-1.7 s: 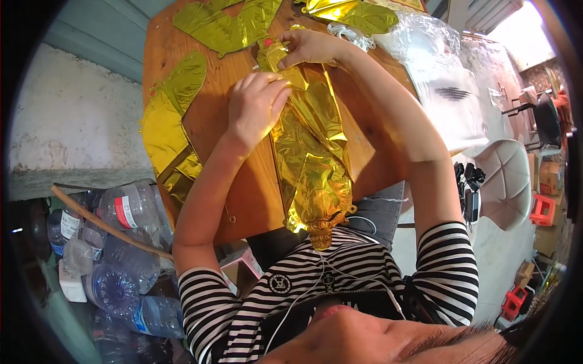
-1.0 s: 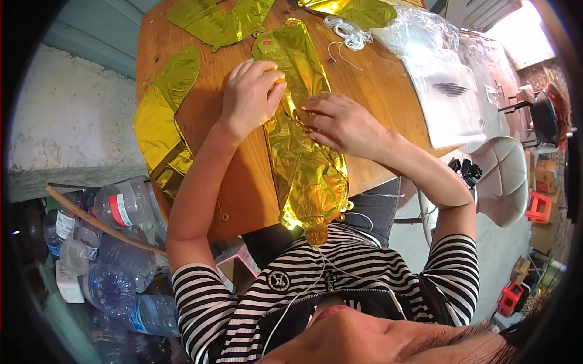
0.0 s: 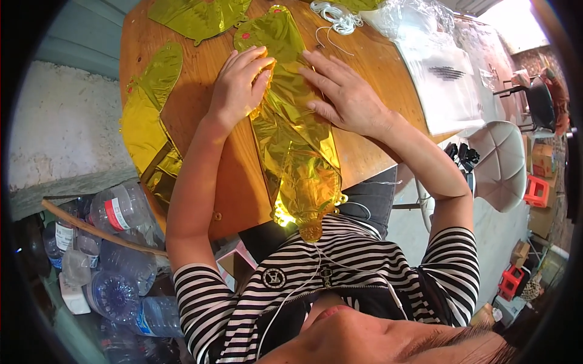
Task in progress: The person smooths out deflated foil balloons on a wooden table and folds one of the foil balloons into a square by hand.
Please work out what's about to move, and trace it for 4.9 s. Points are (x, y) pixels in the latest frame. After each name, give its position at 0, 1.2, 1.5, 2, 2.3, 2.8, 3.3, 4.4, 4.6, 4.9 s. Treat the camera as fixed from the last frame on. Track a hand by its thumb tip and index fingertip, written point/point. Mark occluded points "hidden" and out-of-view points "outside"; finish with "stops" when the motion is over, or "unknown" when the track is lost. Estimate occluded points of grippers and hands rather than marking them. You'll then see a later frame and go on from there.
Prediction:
gold foil balloon with red dots: (293, 129) (286, 126) (288, 129) (290, 133) (291, 135) (291, 133) (301, 162) stops
left hand: (267, 72)/(268, 59) (284, 71)/(294, 52) (285, 72)/(294, 51) (287, 75)/(297, 49) (286, 75)/(298, 52) (285, 79)/(295, 54) (297, 108)/(308, 80) (300, 119)/(310, 87) (297, 115)/(306, 88) (305, 135)/(320, 118)
right hand: (311, 100)/(303, 69) (316, 188)/(294, 145) (337, 204)/(307, 161) (339, 189)/(306, 167) (325, 188)/(288, 184) (354, 191)/(322, 159) unknown

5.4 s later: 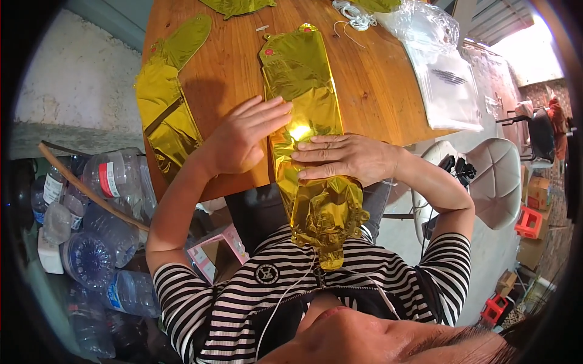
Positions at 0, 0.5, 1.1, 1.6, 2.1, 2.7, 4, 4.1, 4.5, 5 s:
gold foil balloon with red dots: (308, 136) (304, 94) (302, 82) (298, 82) (296, 81) (296, 77) (285, 86) (284, 86) stops
left hand: (255, 138)/(287, 116) (275, 153)/(284, 129) (275, 137)/(281, 123) (273, 135)/(283, 119) (276, 139)/(280, 123) (270, 127)/(261, 116) (269, 132)/(250, 108) (269, 134)/(250, 109) (267, 133)/(254, 116) (301, 156)/(294, 115)
right hand: (337, 181)/(298, 177) (338, 148)/(316, 131) (332, 72)/(315, 88) (343, 119)/(350, 89) (334, 117)/(340, 98) (330, 113)/(333, 107) (327, 114)/(325, 105) (326, 115)/(324, 105) (327, 117)/(328, 111) (321, 106)/(328, 110)

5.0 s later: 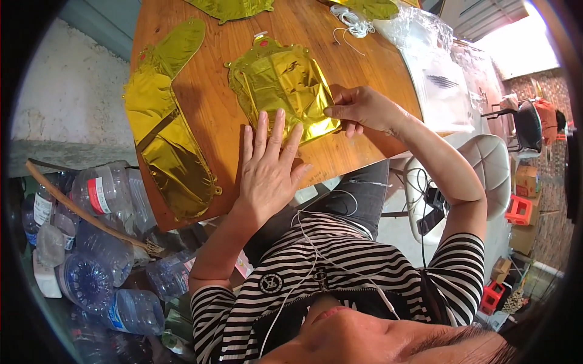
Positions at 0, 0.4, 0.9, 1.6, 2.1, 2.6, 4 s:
gold foil balloon with red dots: (282, 95) (275, 93) (265, 92) stops
left hand: (305, 164)/(298, 124) (304, 161)/(281, 117) (291, 156)/(259, 116) (292, 155)/(265, 120) (289, 155)/(264, 120) (291, 155)/(266, 121) (289, 158)/(268, 119)
right hand: (325, 114)/(330, 117) (318, 111)/(324, 117) (310, 86)/(315, 96) (306, 88)/(313, 96) (315, 93)/(319, 86) (314, 114)/(306, 82) (330, 99)/(331, 87)

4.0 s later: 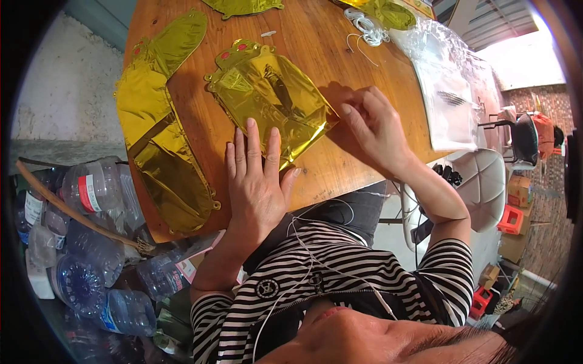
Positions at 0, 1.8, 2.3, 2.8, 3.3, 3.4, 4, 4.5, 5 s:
gold foil balloon with red dots: (271, 102) (294, 117) (292, 117) (292, 111) (295, 115) (296, 116) (293, 114) (297, 115) (293, 119)
left hand: (292, 171)/(273, 129) (306, 210)/(309, 173) (308, 203)/(306, 161) (307, 170)/(305, 128) (307, 174)/(305, 129) (308, 175)/(305, 130) unknown
right hand: (341, 113)/(342, 98) (333, 189)/(323, 139) (333, 187)/(321, 141) (332, 180)/(320, 142) (350, 150)/(345, 118) (347, 151)/(341, 120) (341, 157)/(335, 135) (344, 152)/(329, 130) (343, 162)/(323, 128)

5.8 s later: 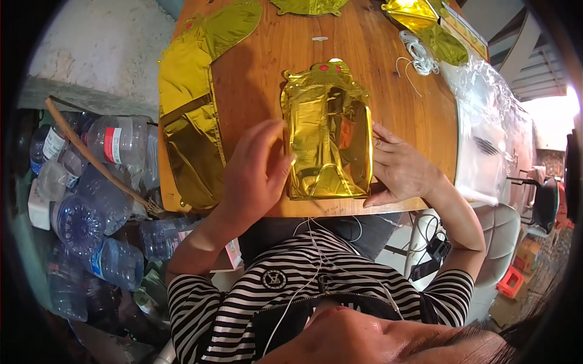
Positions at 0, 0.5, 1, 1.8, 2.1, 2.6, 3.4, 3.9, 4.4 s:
gold foil balloon with red dots: (327, 135) (324, 128) (327, 128) (326, 128) (323, 127) (322, 128) (317, 126) (318, 125) (319, 132)
left hand: (291, 159)/(280, 123) (316, 196)/(332, 152) (317, 195)/(327, 149) (311, 193)/(326, 153) (312, 202)/(333, 169) (321, 227)/(335, 187) (322, 228)/(336, 186) (320, 226)/(335, 184) (291, 182)/(295, 152)
right hand: (366, 206)/(355, 151) (367, 171)/(349, 150) (349, 132)/(355, 126) (342, 125)/(345, 106) (342, 124)/(340, 91) (348, 132)/(348, 83) (362, 159)/(359, 124) (351, 193)/(346, 150) (351, 189)/(348, 146)

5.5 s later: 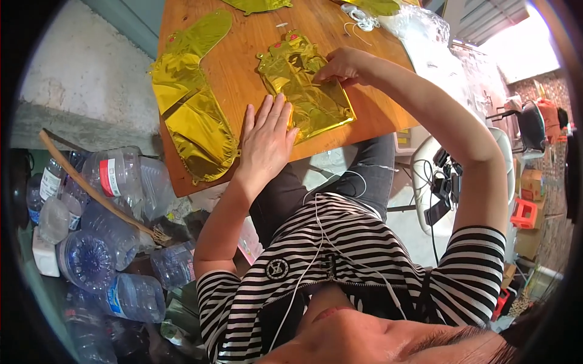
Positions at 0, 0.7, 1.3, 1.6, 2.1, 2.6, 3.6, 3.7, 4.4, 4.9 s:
gold foil balloon with red dots: (305, 89) (304, 73) (322, 73) (332, 76) (322, 59) (320, 38) (337, 139) (336, 139) (337, 141) (329, 121)
left hand: (295, 131)/(287, 104) (261, 95)/(254, 83) (268, 69)/(270, 67) (291, 87)/(273, 72) (304, 72)/(293, 69) (301, 48)/(291, 54) (306, 162)/(316, 150) (307, 161)/(316, 150) (309, 163)/(316, 152) (314, 160)/(305, 157)
right hand: (313, 80)/(320, 79) (321, 67)/(318, 63) (346, 71)/(330, 62) (351, 76)/(331, 67) (345, 61)/(335, 53) (345, 46)/(336, 38) (373, 143)/(364, 137) (375, 145)/(365, 138) (375, 149)/(369, 143) (365, 139)/(375, 135)

